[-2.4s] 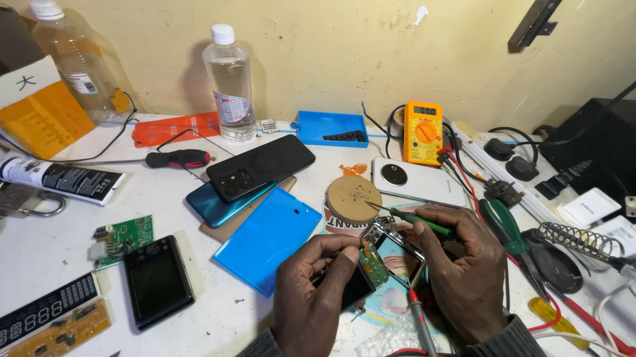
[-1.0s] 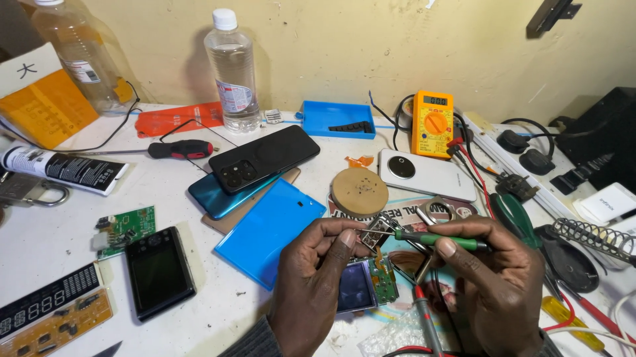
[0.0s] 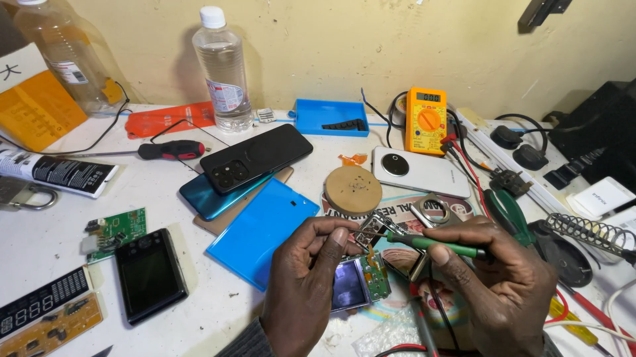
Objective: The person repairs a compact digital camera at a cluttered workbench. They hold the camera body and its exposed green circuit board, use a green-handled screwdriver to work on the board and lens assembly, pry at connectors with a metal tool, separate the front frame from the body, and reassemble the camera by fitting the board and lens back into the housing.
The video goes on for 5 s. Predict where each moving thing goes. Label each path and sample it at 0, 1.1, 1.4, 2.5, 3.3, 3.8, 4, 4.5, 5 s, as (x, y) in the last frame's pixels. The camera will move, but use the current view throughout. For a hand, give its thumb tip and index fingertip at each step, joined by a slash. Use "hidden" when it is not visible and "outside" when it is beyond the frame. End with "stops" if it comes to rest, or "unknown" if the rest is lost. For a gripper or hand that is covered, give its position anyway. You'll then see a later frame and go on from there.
opened compact camera with green circuit board: (350, 281) (345, 271) (346, 266) (334, 260) (330, 258) (327, 256) (325, 252) (325, 253) (325, 257)
green-handled screwdriver: (421, 243) (449, 228) (443, 230) (441, 242) (417, 265) (413, 261) (406, 256) (399, 255) (402, 252)
left hand: (342, 229)/(357, 225) (365, 242)/(363, 239) (375, 255)/(365, 241) (362, 248)/(350, 234) (353, 248)/(343, 236) (348, 244)/(341, 228) (342, 241)/(337, 224) (344, 242)/(339, 228) (347, 243)/(340, 236)
right hand: (438, 246)/(435, 232) (465, 231)/(455, 218) (460, 232)/(453, 221) (443, 246)/(448, 227) (418, 258)/(421, 255) (417, 267)/(421, 250) (416, 262)/(423, 269) (408, 276)/(407, 250) (424, 271)/(408, 248)

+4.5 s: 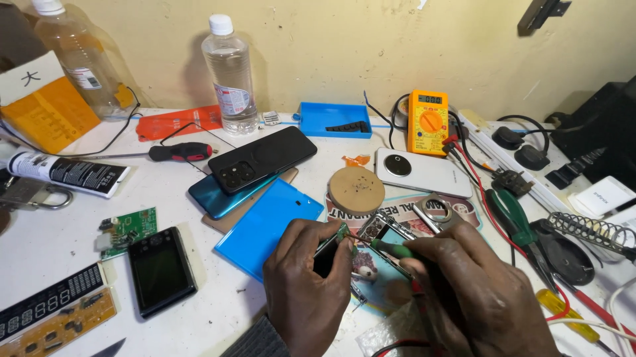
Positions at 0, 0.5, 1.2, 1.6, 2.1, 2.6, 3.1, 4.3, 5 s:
opened compact camera with green circuit board: (328, 250) (329, 254) (330, 254) (342, 254) (351, 271) (359, 270) (365, 279) (385, 261) (375, 266)
green-handled screwdriver: (399, 251) (403, 249) (409, 252) (440, 210) (409, 244) (412, 240) (425, 250) (416, 218) (468, 257)
left hand: (347, 239)/(341, 226) (349, 241)/(343, 234) (352, 241)/(346, 233) (359, 238)/(357, 222) (374, 250)/(370, 239) (383, 249)/(376, 233) (391, 251)/(388, 238) (391, 265)/(382, 252) (400, 278)/(378, 233)
right hand: (408, 270)/(407, 246) (423, 266)/(408, 244) (421, 268)/(406, 240) (449, 234)/(431, 217) (393, 270)/(389, 241) (415, 272)/(405, 237) (422, 288)/(416, 253) (409, 257)/(408, 223) (432, 247)/(422, 241)

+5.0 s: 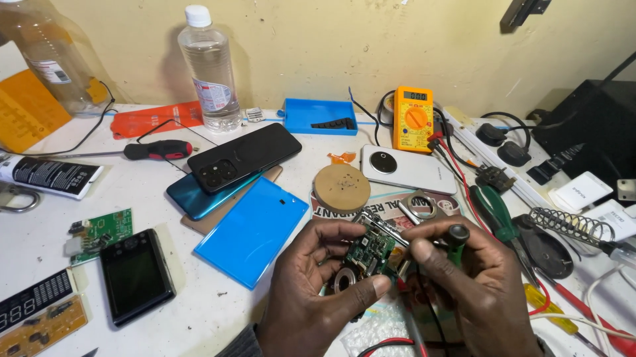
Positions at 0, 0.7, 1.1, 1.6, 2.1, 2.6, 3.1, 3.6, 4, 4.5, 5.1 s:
opened compact camera with green circuit board: (361, 266) (354, 266) (352, 268) (343, 269) (344, 265) (341, 264) (341, 265) (343, 267) (343, 267) (346, 270) (351, 273)
green-handled screwdriver: (454, 255) (447, 267) (444, 268) (435, 266) (422, 263) (420, 266) (422, 268) (423, 268) (419, 266) (422, 260) (426, 257)
left hand: (386, 278)/(363, 232) (390, 281)/(355, 235) (393, 287)/(349, 239) (384, 284)/(357, 233) (370, 254)/(357, 204) (364, 253)/(360, 219) (363, 255)/(362, 222) (367, 257)/(361, 223) (366, 259)/(361, 225) (371, 264)/(364, 224) (373, 264)/(365, 219)
right hand: (418, 245)/(408, 240) (393, 257)/(398, 250) (393, 260)/(393, 252) (386, 261)/(385, 254) (380, 259)/(379, 254) (376, 257)/(376, 252) (376, 258)/(378, 249) (377, 258)/(380, 252) (377, 257)/(381, 255) (378, 258)/(383, 259) (383, 259)/(388, 259)

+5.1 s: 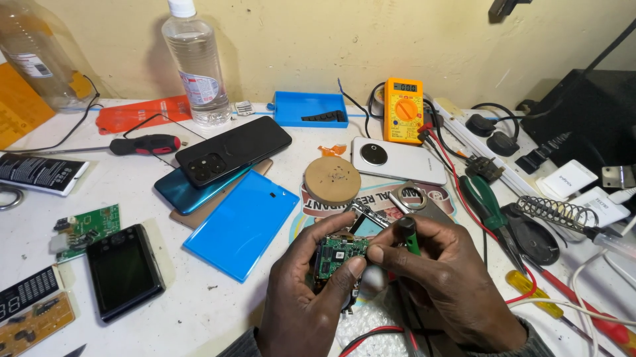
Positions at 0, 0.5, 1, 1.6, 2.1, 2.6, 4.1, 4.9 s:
green-handled screwdriver: (412, 247) (416, 248) (416, 251) (408, 253) (405, 256) (407, 259) (407, 256) (411, 255)

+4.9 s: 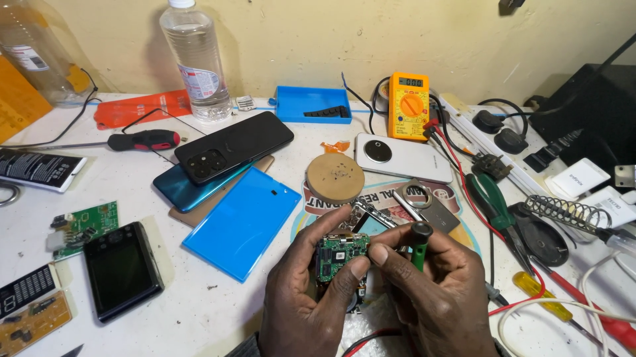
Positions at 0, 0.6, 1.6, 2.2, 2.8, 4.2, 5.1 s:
left hand: (361, 256)/(344, 206) (362, 255)/(345, 205) (357, 253)/(344, 208) (356, 251)/(344, 206) (361, 252)/(347, 205) (361, 245)/(358, 200) (360, 248)/(362, 208)
right hand: (374, 248)/(374, 244) (379, 245)/(374, 248) (369, 245)/(372, 253) (372, 241)/(370, 251) (373, 238)/(372, 244) (407, 254)/(381, 241) (407, 265)/(375, 241)

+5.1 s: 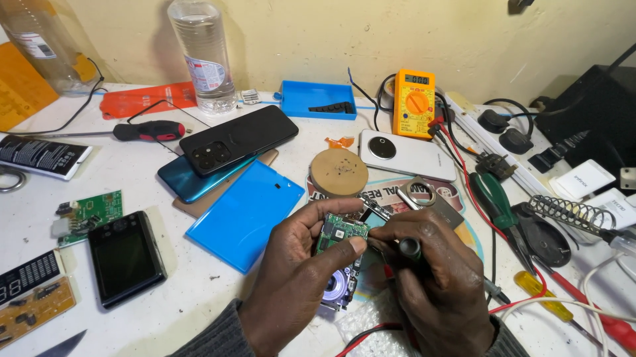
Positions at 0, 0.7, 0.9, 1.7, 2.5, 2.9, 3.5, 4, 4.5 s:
opened compact camera with green circuit board: (340, 258) (341, 262) (340, 263) (344, 265) (349, 271) (347, 273) (348, 275) (352, 277) (354, 275)
green-handled screwdriver: (415, 258) (433, 255) (434, 259) (443, 259) (431, 260) (427, 259) (427, 259) (426, 258) (444, 255)
left hand: (364, 241)/(367, 202) (366, 245)/(376, 207) (367, 246)/(376, 208) (371, 242)/(376, 212) (371, 244)/(374, 219) (367, 242)/(371, 222) (371, 249)/(375, 227) (370, 242)/(380, 229) (372, 236)/(376, 222)
right hand: (410, 259)/(379, 235) (418, 264)/(386, 243) (424, 269)/(385, 245) (384, 241)/(386, 240) (385, 242)/(382, 235) (387, 238)/(381, 238) (408, 256)/(380, 240) (419, 265)/(382, 237) (388, 241)/(390, 237)

